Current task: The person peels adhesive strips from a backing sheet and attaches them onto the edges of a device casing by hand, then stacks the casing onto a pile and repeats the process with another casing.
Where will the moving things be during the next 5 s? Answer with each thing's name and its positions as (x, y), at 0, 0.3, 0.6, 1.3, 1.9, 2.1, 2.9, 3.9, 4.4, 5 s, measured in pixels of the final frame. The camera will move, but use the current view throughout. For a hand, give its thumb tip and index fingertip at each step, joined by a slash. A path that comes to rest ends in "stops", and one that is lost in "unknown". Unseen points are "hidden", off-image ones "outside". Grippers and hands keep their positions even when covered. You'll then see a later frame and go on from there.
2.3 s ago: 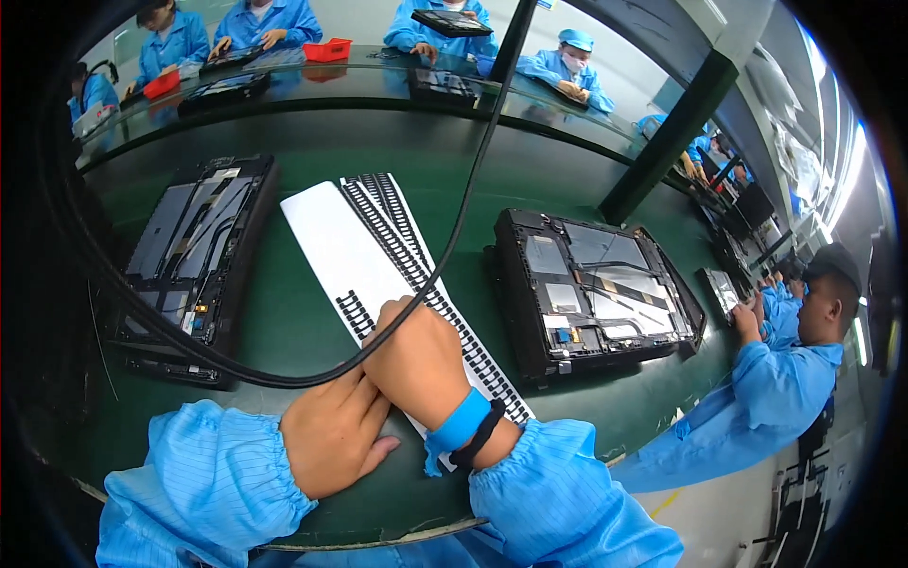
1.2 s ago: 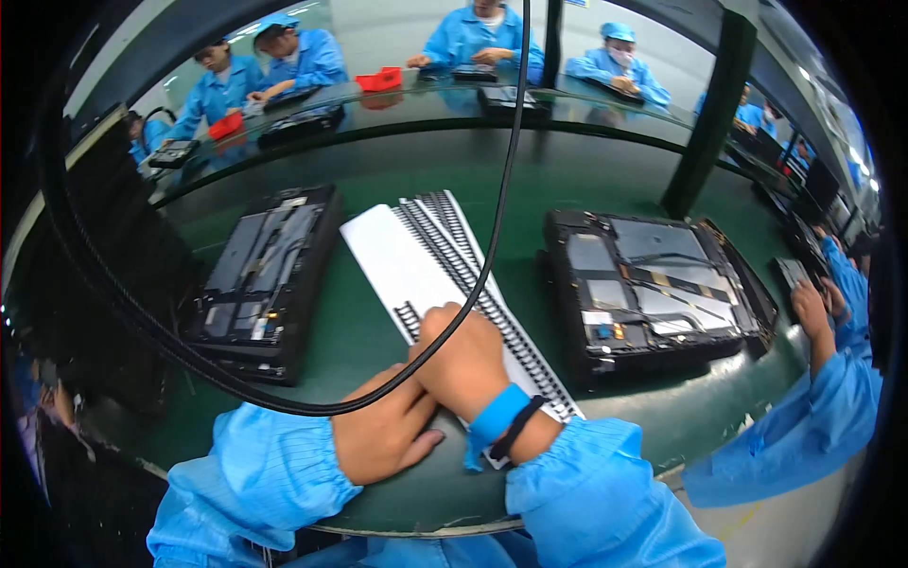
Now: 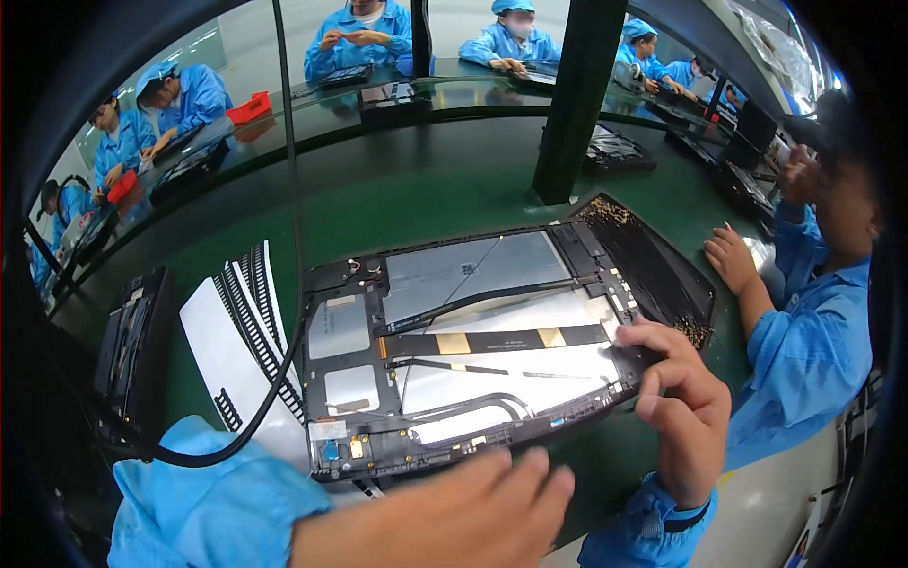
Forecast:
black device casing with silver panels: (468, 345) (449, 340) (451, 340) (460, 340) (454, 349) (457, 348) (453, 349) (457, 293) (101, 279) (130, 365)
left hand: (505, 561)/(548, 512) (486, 536)/(505, 496) (494, 525)/(506, 494) (565, 499)/(572, 450) (565, 480)/(568, 441) (566, 482)/(564, 442) (553, 472)/(580, 429) (335, 348)/(293, 261) (67, 397)/(56, 340) (136, 438)/(104, 424)
right hand: (647, 407)/(647, 397) (619, 408)/(624, 398) (613, 407)/(621, 397) (625, 411)/(626, 400) (607, 437)/(620, 406) (608, 435)/(621, 404) (612, 410)/(614, 394) (622, 318)/(647, 293) (161, 172)/(208, 105) (161, 252)/(174, 238)

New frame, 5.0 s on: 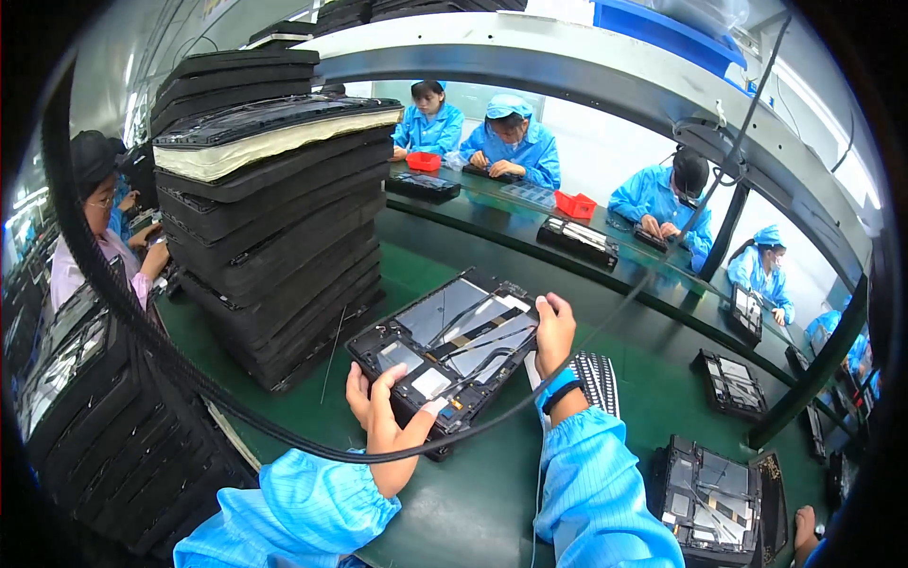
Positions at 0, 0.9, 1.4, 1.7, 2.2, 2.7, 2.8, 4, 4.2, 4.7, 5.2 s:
black device casing with silver panels: (733, 383) (733, 383) (733, 383) (733, 383) (733, 383) (669, 364) (675, 369) (740, 450) (718, 497) (726, 501) (726, 501)
white backing sheet with black adhesive strips: (539, 390) (539, 390) (539, 390) (539, 390) (558, 493) outside outside outside outside (563, 502) (577, 495)
left hand: (430, 409)/(397, 365) (395, 332)/(418, 308) (380, 315)/(388, 297) (297, 415)/(303, 393) (550, 555)/(570, 525) (662, 393)/(657, 350) (667, 403)/(661, 357) (711, 499)/(707, 429) (675, 550)/(689, 484) (550, 554)/(587, 533) (556, 498)/(581, 479)
right hand: (541, 297)/(547, 293) (513, 322)/(524, 328) (529, 351)/(543, 341) (697, 508)/(699, 484) (794, 411)/(789, 407) (714, 396)/(720, 372) (714, 408)/(717, 393) (805, 481)/(799, 469) (775, 522)/(771, 515) outside (585, 523)/(589, 522)

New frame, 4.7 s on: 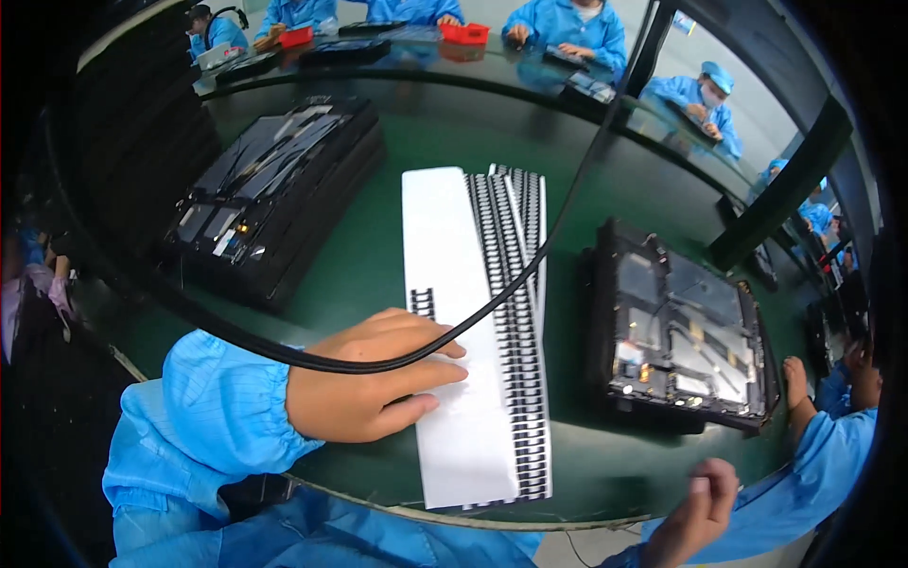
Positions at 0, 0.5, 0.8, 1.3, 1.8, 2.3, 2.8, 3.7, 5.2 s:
white backing sheet with black adhesive strips: (454, 334) (474, 324) (462, 308) (449, 305) (461, 273) (461, 273) (461, 273) (461, 273) (451, 303)
left hand: (425, 408)/(464, 373) (434, 328)/(458, 299) (421, 324)/(447, 296) (406, 310)/(432, 290) (616, 448)/(645, 428) (629, 437)/(661, 418) (658, 461)/(677, 430) (660, 456)/(667, 428) (395, 311)/(419, 284)
right hand: (696, 476)/(705, 469) (468, 359)/(474, 357) (443, 340)/(452, 346) (425, 352)/(441, 354) (722, 430)/(720, 434) (696, 431)/(699, 428) (698, 439)/(708, 427) (684, 436)/(703, 418) (399, 376)/(421, 377)

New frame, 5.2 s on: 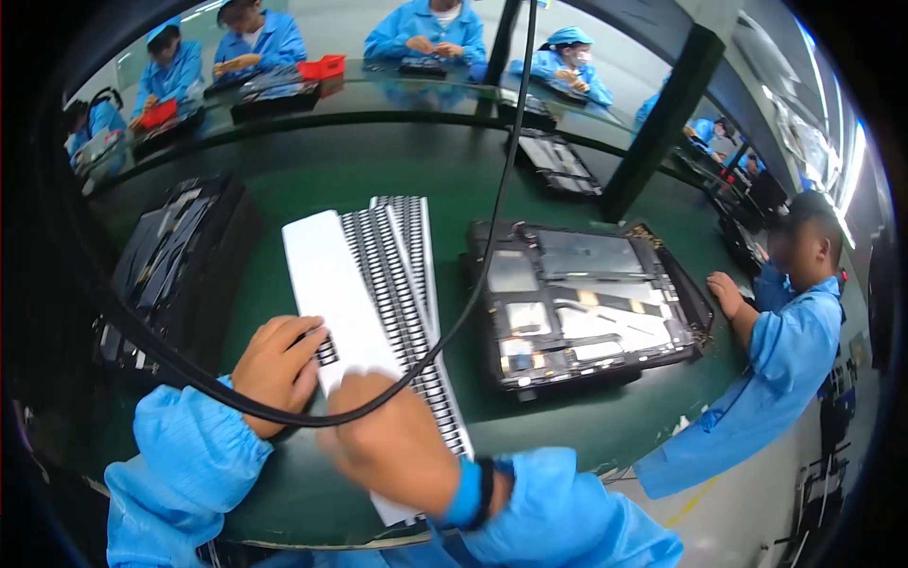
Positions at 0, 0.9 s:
white backing sheet with black adhesive strips: (352, 344) (442, 266)
left hand: (308, 365)/(320, 334) (632, 408)/(636, 377)
right hand: (327, 424)/(346, 420) (682, 368)/(675, 367)

